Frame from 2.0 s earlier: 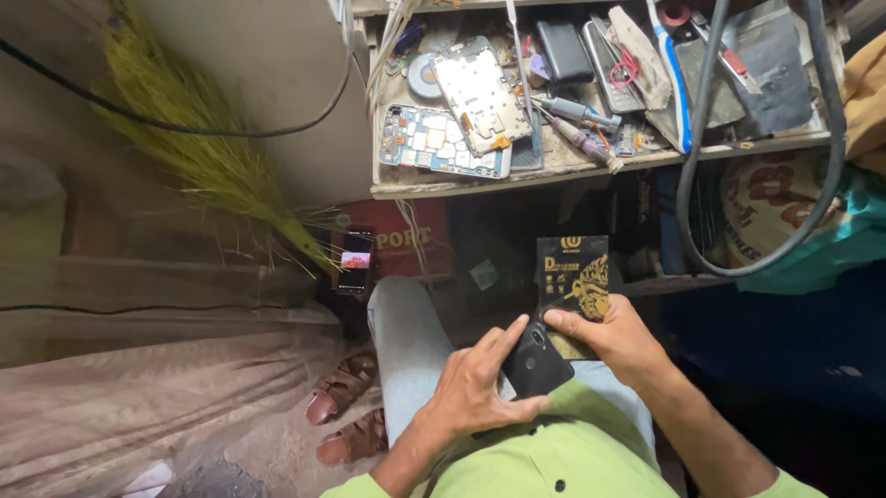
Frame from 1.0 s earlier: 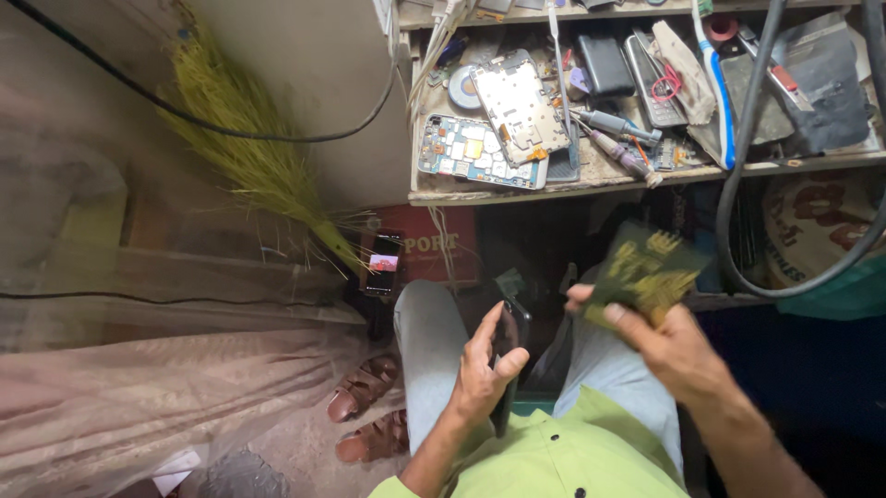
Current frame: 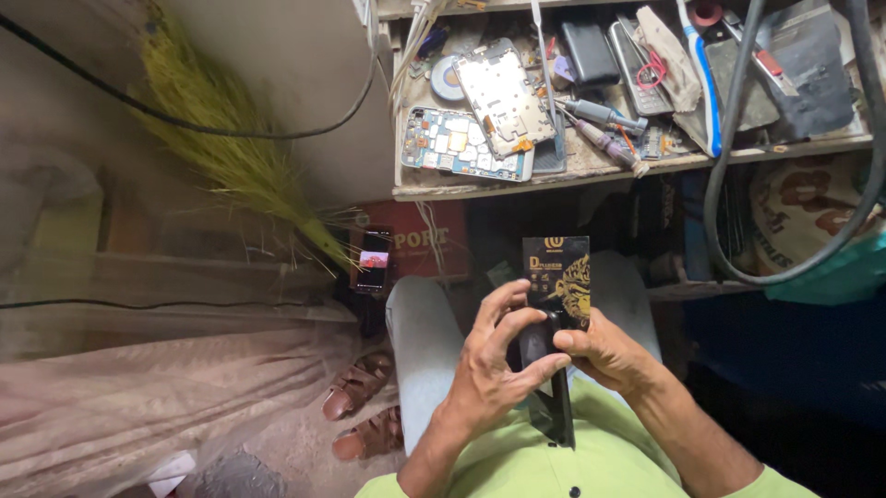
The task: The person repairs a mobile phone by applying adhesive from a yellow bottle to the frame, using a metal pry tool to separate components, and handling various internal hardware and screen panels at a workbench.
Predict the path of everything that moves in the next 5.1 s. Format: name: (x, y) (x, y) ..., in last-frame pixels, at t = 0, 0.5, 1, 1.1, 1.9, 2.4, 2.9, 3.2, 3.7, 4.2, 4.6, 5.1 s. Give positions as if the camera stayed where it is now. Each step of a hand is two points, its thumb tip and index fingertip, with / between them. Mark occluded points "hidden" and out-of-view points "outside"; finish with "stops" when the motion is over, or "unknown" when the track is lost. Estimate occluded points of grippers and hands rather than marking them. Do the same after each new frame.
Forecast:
smartphone body with silver inner plate: (556, 382) (559, 388) (553, 385) (553, 386) (555, 386) (555, 387) (553, 377) (548, 373) (567, 359) (561, 352) (571, 344) (575, 346)
dark phone back cover: (541, 376) (540, 384) (535, 380) (534, 381) (531, 386) (530, 387) (523, 357) (518, 365) (506, 367) (495, 358) (483, 349) (467, 350)
black and gold card: (558, 281) (556, 284) (556, 283) (557, 284) (554, 285) (560, 282) (564, 282) (571, 274) (605, 265) (594, 276) (608, 274) (606, 272)
left hand: (565, 365)/(542, 313) (560, 361)/(537, 314) (550, 354)/(530, 316) (547, 355)/(528, 318) (529, 349)/(534, 308) (526, 357)/(529, 296) (524, 345)/(512, 304) (521, 331)/(528, 300) (508, 329)/(522, 322) (495, 323)/(511, 311) (488, 312)/(500, 302) (472, 313)/(485, 299)
right hand: (562, 339)/(530, 303) (561, 343)/(534, 313) (548, 335)/(532, 313) (546, 336)/(530, 316) (549, 331)/(530, 314) (548, 332)/(530, 309) (543, 334)/(535, 300) (552, 327)/(539, 294) (581, 304)/(566, 289) (572, 324)/(557, 301) (584, 323)/(577, 307) (587, 320)/(583, 314)

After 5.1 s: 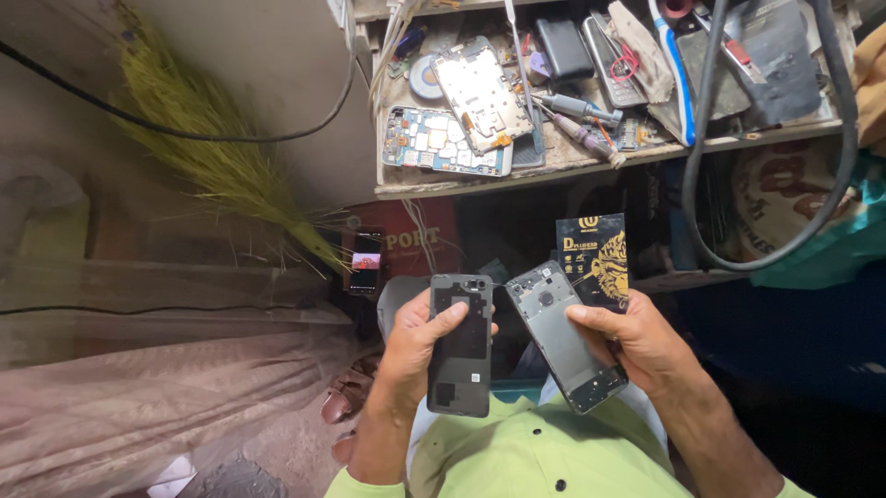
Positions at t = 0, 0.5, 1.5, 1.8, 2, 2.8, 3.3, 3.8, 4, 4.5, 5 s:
smartphone body with silver inner plate: (566, 336) (602, 328) (633, 344) (628, 340) (624, 342) (575, 314) (543, 319) (521, 325) (504, 325) (498, 316) (502, 318)
dark phone back cover: (460, 344) (419, 334) (501, 97) (494, 102) (483, 104) (500, 104) stops
black and gold card: (594, 261) (631, 258) (673, 278) (665, 274) (663, 275) (647, 243) (709, 165) outside outside outside hidden
left hand: (462, 307)/(475, 293) (419, 295)/(430, 279) (485, 70)/(447, 29) (472, 74)/(433, 38) (462, 77)/(422, 44) (566, 300)/(562, 282) (531, 305)/(533, 286) (501, 318)/(508, 299) (487, 323)/(489, 305) stops
right hand: (577, 310)/(573, 304) (614, 302)/(613, 301) (651, 322)/(642, 312) (643, 320)/(639, 315) (641, 319)/(638, 314) (610, 289)/(594, 280) (686, 216)/(692, 202) outside outside outside outside

